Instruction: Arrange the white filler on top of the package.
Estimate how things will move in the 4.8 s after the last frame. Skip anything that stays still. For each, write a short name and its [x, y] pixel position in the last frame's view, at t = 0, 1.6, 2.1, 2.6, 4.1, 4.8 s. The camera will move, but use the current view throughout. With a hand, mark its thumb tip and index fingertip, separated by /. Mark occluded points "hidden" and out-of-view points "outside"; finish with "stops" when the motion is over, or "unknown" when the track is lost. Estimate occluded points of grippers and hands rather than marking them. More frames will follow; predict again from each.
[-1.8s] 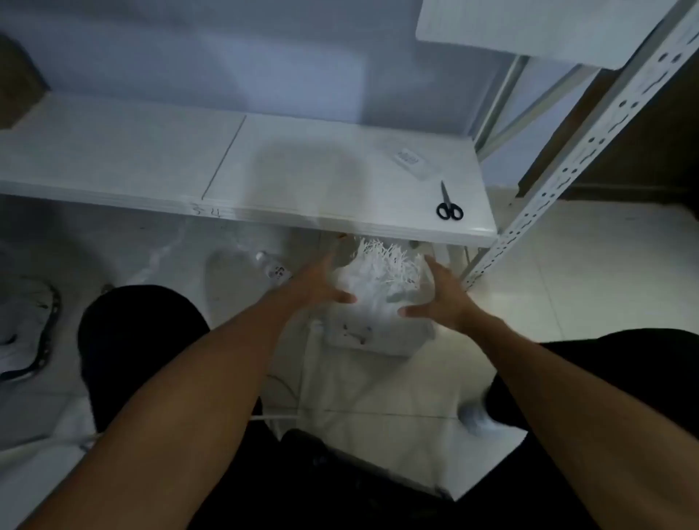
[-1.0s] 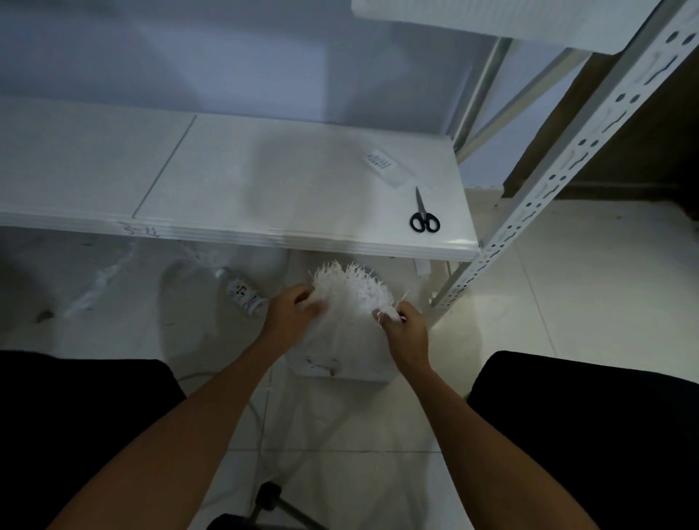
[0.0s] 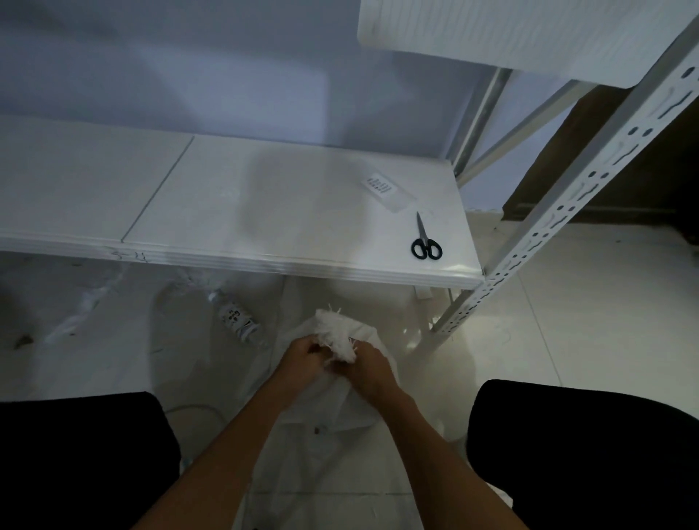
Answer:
white woven sack with frayed top: [333, 369] hidden [343, 356] [334, 366] stops
thin white zip tie: hidden hidden hidden hidden [331, 319] [367, 335]
right hand: [323, 366]/[329, 348] [410, 212]/[414, 212] [413, 219]/[414, 217] [401, 232]/[411, 227] [370, 331]/[369, 335] [374, 346]/[369, 335]

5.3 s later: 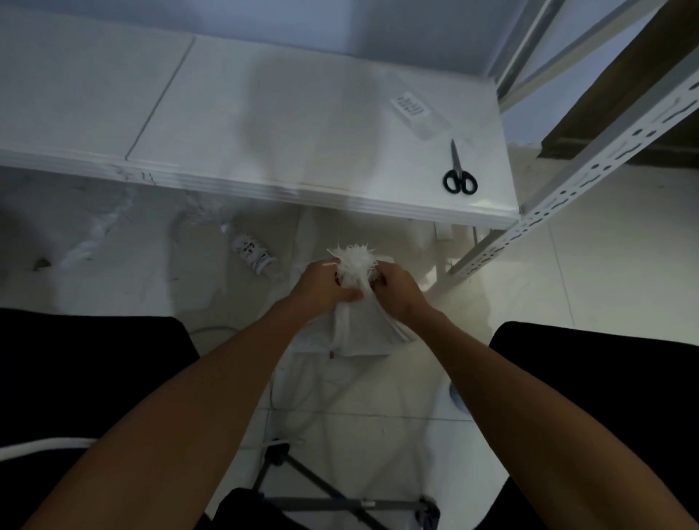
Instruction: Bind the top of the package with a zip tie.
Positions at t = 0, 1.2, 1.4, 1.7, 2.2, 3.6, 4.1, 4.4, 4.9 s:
white woven sack with frayed top: [355, 306] [344, 312] [343, 313] [340, 315] [339, 316] [338, 308] stops
thin white zip tie: [331, 264] hidden hidden hidden hidden [355, 292] [322, 297] [326, 297] [356, 294]
left hand: [363, 296]/[354, 279] [359, 275]/[347, 281] [356, 270]/[335, 281] [312, 278]/[332, 268] [328, 280]/[318, 281] [358, 305]/[355, 308] [352, 307]/[350, 312] [348, 305]/[349, 316] [361, 303]/[366, 299]
right hand: [382, 282]/[375, 288] [334, 314]/[339, 285] [334, 303]/[342, 286] [335, 301]/[343, 283] [337, 300]/[346, 288] [359, 291]/[375, 302] [359, 303]/[361, 300] [350, 291]/[364, 301] [362, 292]/[366, 304]

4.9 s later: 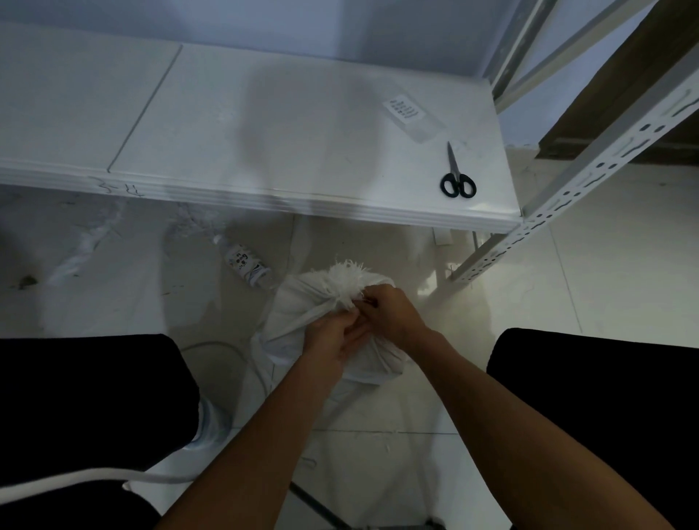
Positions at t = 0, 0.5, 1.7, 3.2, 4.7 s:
right hand: [359, 303]/[364, 315] [366, 307]/[367, 314] [368, 314]/[372, 326] stops

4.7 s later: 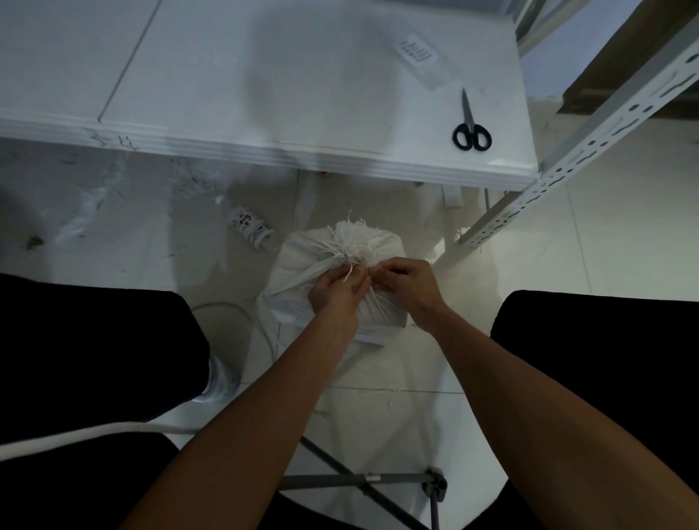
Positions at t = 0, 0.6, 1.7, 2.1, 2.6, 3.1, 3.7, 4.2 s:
thin white zip tie: [352, 270] [358, 269] [350, 273] [353, 273] [353, 277] [333, 270] [336, 267] [340, 269]
left hand: [366, 270]/[359, 265] [366, 270]/[364, 265] [363, 272]/[361, 265] [365, 273]/[367, 267] [359, 278]/[355, 271] [347, 270]/[331, 268] [349, 264]/[337, 267] [346, 262]/[336, 267]
right hand: [375, 272]/[372, 272] [372, 272]/[370, 274] [366, 275]/[371, 275] [368, 276]/[375, 278] [381, 271]/[381, 276] [376, 268]/[375, 266] [392, 252]/[387, 238] [361, 272]/[357, 267]

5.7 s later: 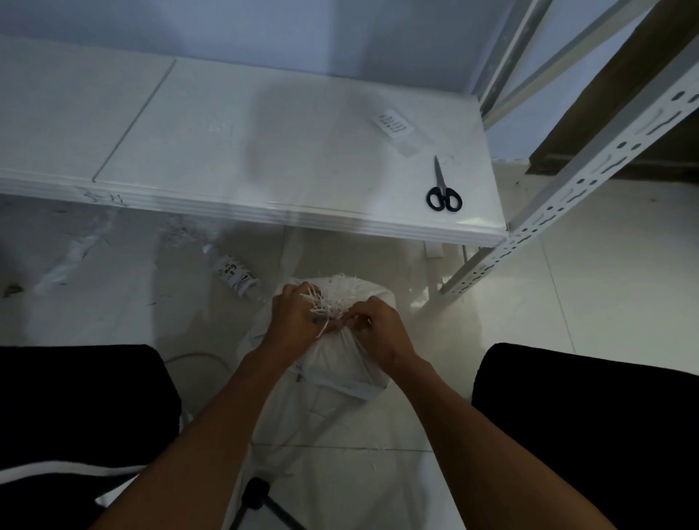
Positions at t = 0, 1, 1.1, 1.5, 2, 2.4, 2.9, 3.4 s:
thin white zip tie: [328, 322] [345, 327] [341, 327] [343, 325] [345, 330] stops
left hand: [339, 326]/[320, 307] [344, 327]/[331, 320] [343, 322]/[332, 316] [334, 333]/[332, 325] [334, 333]/[327, 329] stops
right hand: [354, 319]/[343, 319] [368, 327]/[354, 324] [359, 326]/[348, 323] [362, 326]/[358, 335] [365, 327]/[358, 335] [372, 330]/[357, 330] [364, 330]/[353, 331] [373, 326]/[361, 325]

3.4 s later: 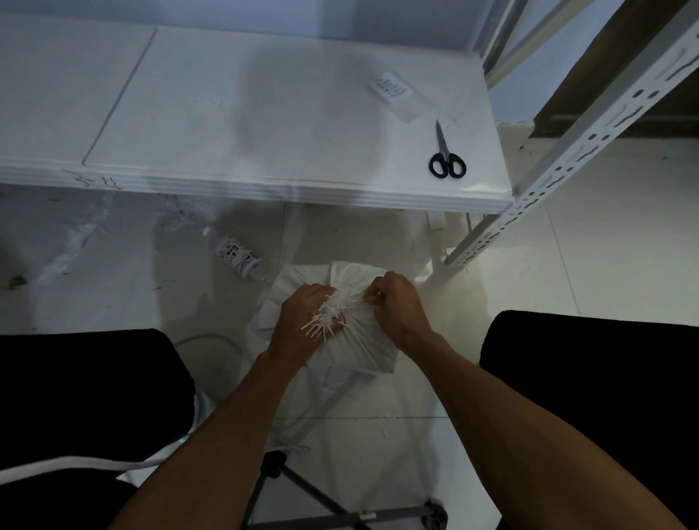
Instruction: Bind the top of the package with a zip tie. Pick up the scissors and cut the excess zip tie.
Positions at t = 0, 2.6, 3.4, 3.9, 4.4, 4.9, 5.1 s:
white woven sack with frayed top: [329, 317] [335, 316] [335, 316] [335, 316] [335, 316] [341, 317] [347, 315]

